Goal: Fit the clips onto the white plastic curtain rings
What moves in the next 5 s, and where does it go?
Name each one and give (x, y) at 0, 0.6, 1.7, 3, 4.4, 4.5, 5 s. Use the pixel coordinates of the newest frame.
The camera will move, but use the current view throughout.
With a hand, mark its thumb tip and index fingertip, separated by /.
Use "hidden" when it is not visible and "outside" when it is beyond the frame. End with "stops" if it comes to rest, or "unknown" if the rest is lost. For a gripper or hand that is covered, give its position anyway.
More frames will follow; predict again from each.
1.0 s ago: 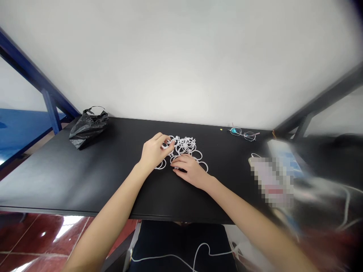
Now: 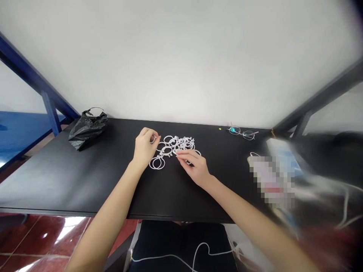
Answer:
white plastic curtain ring: (153, 140) hidden (135, 145) stops
left hand: (158, 136)/(158, 139) (140, 143)/(144, 139) (188, 158)/(186, 144) (183, 147)/(186, 157) (150, 139)/(145, 140) stops
right hand: (181, 159)/(175, 159) (185, 156)/(177, 158) (188, 149)/(189, 148) (186, 157)/(182, 152) (175, 165)/(173, 159) (173, 168)/(171, 166) (171, 173)/(170, 171)

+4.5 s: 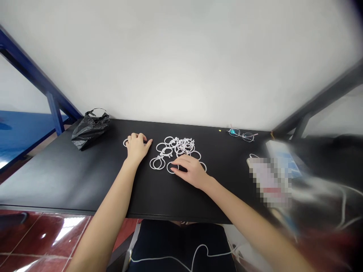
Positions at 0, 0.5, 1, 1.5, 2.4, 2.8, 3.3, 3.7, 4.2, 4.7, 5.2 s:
white plastic curtain ring: (172, 167) (172, 167) (172, 165) (182, 154) (177, 152) (175, 152) (176, 155) (174, 158) stops
left hand: (151, 140)/(146, 141) (150, 140)/(146, 140) (150, 140)/(149, 141) (167, 139)/(168, 139) (181, 145)/(184, 151) (185, 149)/(180, 158) (182, 144)/(182, 153) (181, 154)/(179, 159) (172, 151)/(175, 160) (170, 151)/(173, 161) (174, 152)/(175, 161)
right hand: (173, 168)/(171, 166) (170, 174)/(170, 171) (171, 171)/(170, 175) (185, 156)/(182, 157) (177, 162)/(173, 163) (182, 159)/(178, 157) (181, 157)/(181, 156) (182, 159)/(181, 162) (178, 165)/(175, 162) stops

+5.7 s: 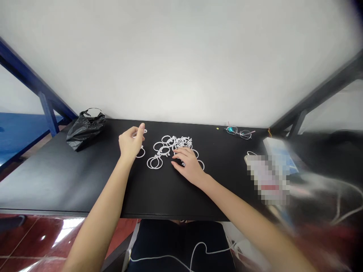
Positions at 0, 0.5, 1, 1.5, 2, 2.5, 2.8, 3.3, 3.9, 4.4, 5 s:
white plastic curtain ring: (139, 134) hidden hidden hidden (139, 142) stops
left hand: (142, 124)/(144, 136) (147, 135)/(140, 139) (146, 139)/(141, 138) (148, 133)/(145, 130) (172, 144)/(173, 142) (168, 139)/(168, 140) (180, 150)/(180, 147) (180, 150)/(180, 149) stops
right hand: (173, 161)/(172, 160) (176, 158)/(174, 162) (178, 157)/(175, 157) (179, 156)/(175, 157) (183, 152)/(178, 152) (184, 149)/(180, 148) (182, 149)/(181, 149) stops

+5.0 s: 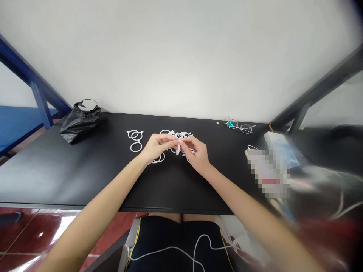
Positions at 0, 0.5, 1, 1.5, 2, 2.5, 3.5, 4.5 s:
white plastic curtain ring: (179, 148) (177, 148) (178, 148) (176, 142) (138, 134) hidden hidden (135, 134)
white plastic curtain ring: hidden hidden hidden hidden hidden hidden (183, 146) (168, 144)
left hand: (178, 142)/(179, 142) (179, 142)/(179, 142) (178, 141)/(178, 143) (177, 142)/(177, 139) (139, 130)/(141, 130) (145, 132)/(148, 128) (163, 136)/(163, 135) (173, 141)/(176, 139)
right hand: (181, 143)/(180, 144) (181, 141)/(182, 145) (180, 141)/(181, 145) (181, 142)/(179, 141) (179, 146)/(177, 146) (179, 147)/(177, 147) (181, 146)/(179, 146) (175, 150)/(174, 150)

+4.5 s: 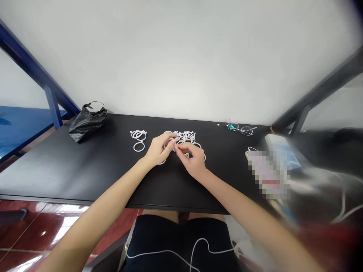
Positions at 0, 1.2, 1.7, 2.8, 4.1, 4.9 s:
white plastic curtain ring: (170, 144) (172, 148) (156, 134) hidden hidden hidden
white plastic curtain ring: (160, 156) (160, 156) (160, 156) (166, 160) (172, 148) (175, 147)
white plastic curtain ring: (156, 157) (156, 157) (156, 157) (162, 162) (168, 159) (168, 159)
left hand: (174, 141)/(177, 139) (173, 144)/(172, 149) (166, 135)/(161, 133) (153, 129)/(151, 132) (175, 139)/(172, 141) (175, 145)/(175, 140)
right hand: (176, 149)/(175, 150) (174, 152)/(172, 153) (179, 146)/(178, 147) (165, 166)/(163, 166) (175, 150)/(170, 151) (177, 148)/(175, 140)

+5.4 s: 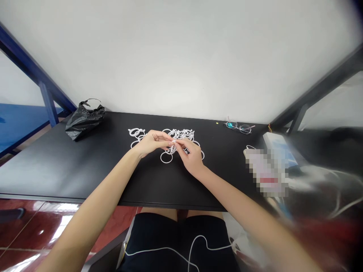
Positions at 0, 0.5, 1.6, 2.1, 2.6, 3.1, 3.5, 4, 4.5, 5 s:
white plastic curtain ring: (173, 147) (176, 145) (175, 144) (150, 132) (146, 134) hidden hidden hidden hidden (144, 137)
white plastic curtain ring: (166, 157) (166, 157) (166, 157) (166, 157) (166, 157) (166, 157) (168, 159) (172, 149) (174, 140) (174, 139)
left hand: (173, 144)/(174, 140) (175, 141)/(176, 140) (175, 143)/(175, 141) (152, 131)/(153, 131) (147, 133)/(148, 133) (159, 137)/(160, 139) (165, 142)/(166, 145) (164, 139)/(164, 141) (166, 139)/(167, 140) (176, 143)/(176, 131)
right hand: (177, 144)/(172, 143) (178, 143)/(174, 142) (177, 143)/(175, 142) (175, 145)/(173, 145) (175, 145)/(173, 145) (171, 151)/(168, 146) (172, 153)/(167, 149) (174, 150)/(168, 150) (176, 145)/(171, 149) (175, 145)/(170, 147)

